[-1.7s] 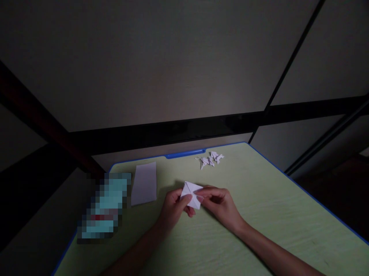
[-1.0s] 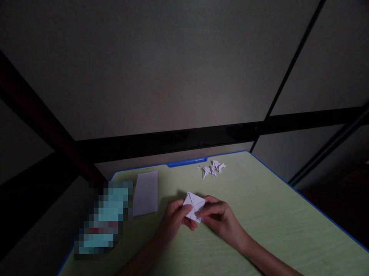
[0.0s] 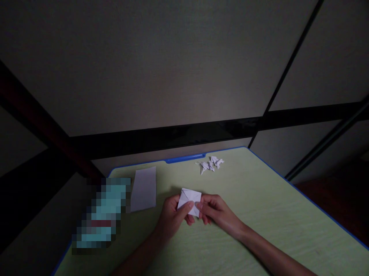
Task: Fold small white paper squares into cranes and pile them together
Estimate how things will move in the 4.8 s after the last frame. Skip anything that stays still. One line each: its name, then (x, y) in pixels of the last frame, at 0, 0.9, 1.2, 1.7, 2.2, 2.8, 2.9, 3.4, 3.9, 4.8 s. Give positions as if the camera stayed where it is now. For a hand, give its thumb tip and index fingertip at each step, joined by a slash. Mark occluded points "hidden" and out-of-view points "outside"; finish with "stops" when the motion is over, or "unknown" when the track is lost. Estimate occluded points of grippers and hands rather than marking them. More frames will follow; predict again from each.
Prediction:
right hand: (196, 203)/(200, 217) (197, 204)/(201, 219) (199, 204)/(199, 215) (196, 211)/(199, 214) (198, 204)/(200, 215) (196, 209)/(198, 211) stops

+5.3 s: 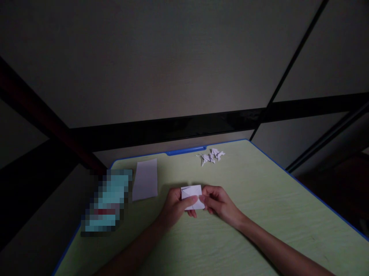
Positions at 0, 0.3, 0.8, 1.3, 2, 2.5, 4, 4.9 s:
left hand: (199, 197)/(198, 203) (200, 199)/(198, 205) (201, 198)/(200, 203) (195, 190)/(195, 193) (194, 194)/(193, 196) (196, 194)/(197, 198) (202, 195)/(203, 203) (199, 195)/(200, 204)
right hand: (198, 197)/(206, 206) (200, 198)/(208, 207) (198, 202)/(197, 210) (199, 198)/(205, 185) (201, 196)/(197, 196) (200, 192)/(200, 192) (203, 188)/(203, 191) (200, 188)/(205, 193)

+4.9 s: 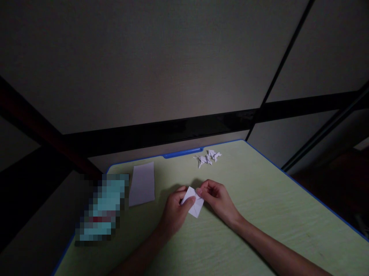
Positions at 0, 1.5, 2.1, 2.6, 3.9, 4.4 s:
left hand: (196, 197)/(197, 206) (194, 199)/(196, 201) (189, 199)/(192, 199) (193, 200)/(193, 204) (194, 197)/(194, 200) (194, 197)/(194, 200)
right hand: (196, 191)/(202, 195) (195, 198)/(195, 199) (196, 203)/(196, 205) (197, 203)/(197, 206) (196, 194)/(201, 202) (197, 194)/(204, 199)

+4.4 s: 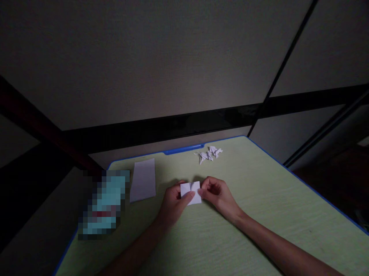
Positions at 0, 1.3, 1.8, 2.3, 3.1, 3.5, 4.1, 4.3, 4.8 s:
left hand: (195, 193)/(195, 196) (189, 187)/(188, 195) (191, 188)/(189, 195) (195, 191)/(195, 189) (194, 191)/(195, 193) (193, 191)/(194, 195) (198, 195)/(198, 199) (198, 193)/(198, 197) (196, 193)/(196, 201)
right hand: (198, 190)/(205, 195) (198, 190)/(200, 198) (194, 199)/(201, 196) (199, 188)/(202, 183) (199, 192)/(196, 185) (197, 192)/(197, 192) (198, 189)/(199, 191) stops

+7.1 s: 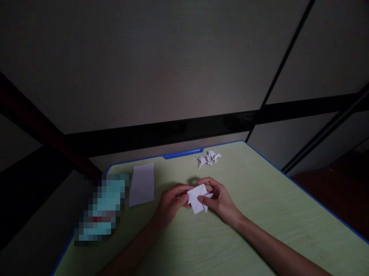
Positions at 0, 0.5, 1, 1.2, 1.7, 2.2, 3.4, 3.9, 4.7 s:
folded white origami paper: (198, 199) (199, 198) (197, 198) (198, 198) (197, 200) (197, 200) (196, 207) (195, 204) (194, 209)
left hand: (190, 195)/(193, 189) (191, 200)/(194, 197) (189, 195)/(189, 196) (190, 197)/(190, 198) (191, 197)/(190, 198) (191, 197)/(190, 197) (195, 203)/(189, 214) (194, 201)/(194, 207) (198, 206)/(195, 219)
right hand: (198, 199)/(200, 186) (197, 199)/(199, 187) (196, 201)/(199, 187) (196, 197)/(200, 189) (195, 198)/(199, 190) (194, 200)/(200, 190) (194, 207)/(196, 188) (196, 205)/(198, 183) (195, 199)/(200, 203)

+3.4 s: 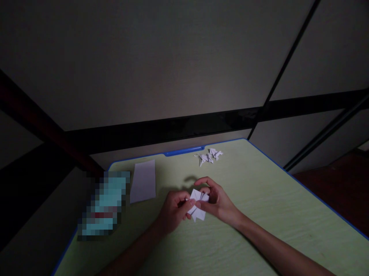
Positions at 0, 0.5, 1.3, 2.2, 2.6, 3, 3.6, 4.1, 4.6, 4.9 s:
folded white origami paper: (198, 204) (196, 201) (195, 206) (195, 198) (194, 195) (193, 194) (195, 199) (194, 196) (194, 198) (195, 199)
left hand: (196, 201)/(191, 211) (196, 198)/(195, 204) (199, 203)/(196, 216) (192, 193)/(187, 210) (190, 193)/(190, 202) (195, 194)/(193, 205) (198, 198)/(195, 204) (195, 195)/(193, 199) (196, 197)/(195, 202) (198, 197)/(197, 202)
right hand: (196, 204)/(197, 186) (198, 202)/(199, 180) (197, 197)/(201, 200) (197, 191)/(203, 199) (198, 191)/(202, 202) (197, 193)/(201, 202) (198, 191)/(204, 207) (194, 198)/(198, 204) (194, 202)/(199, 208) (196, 203)/(199, 210)

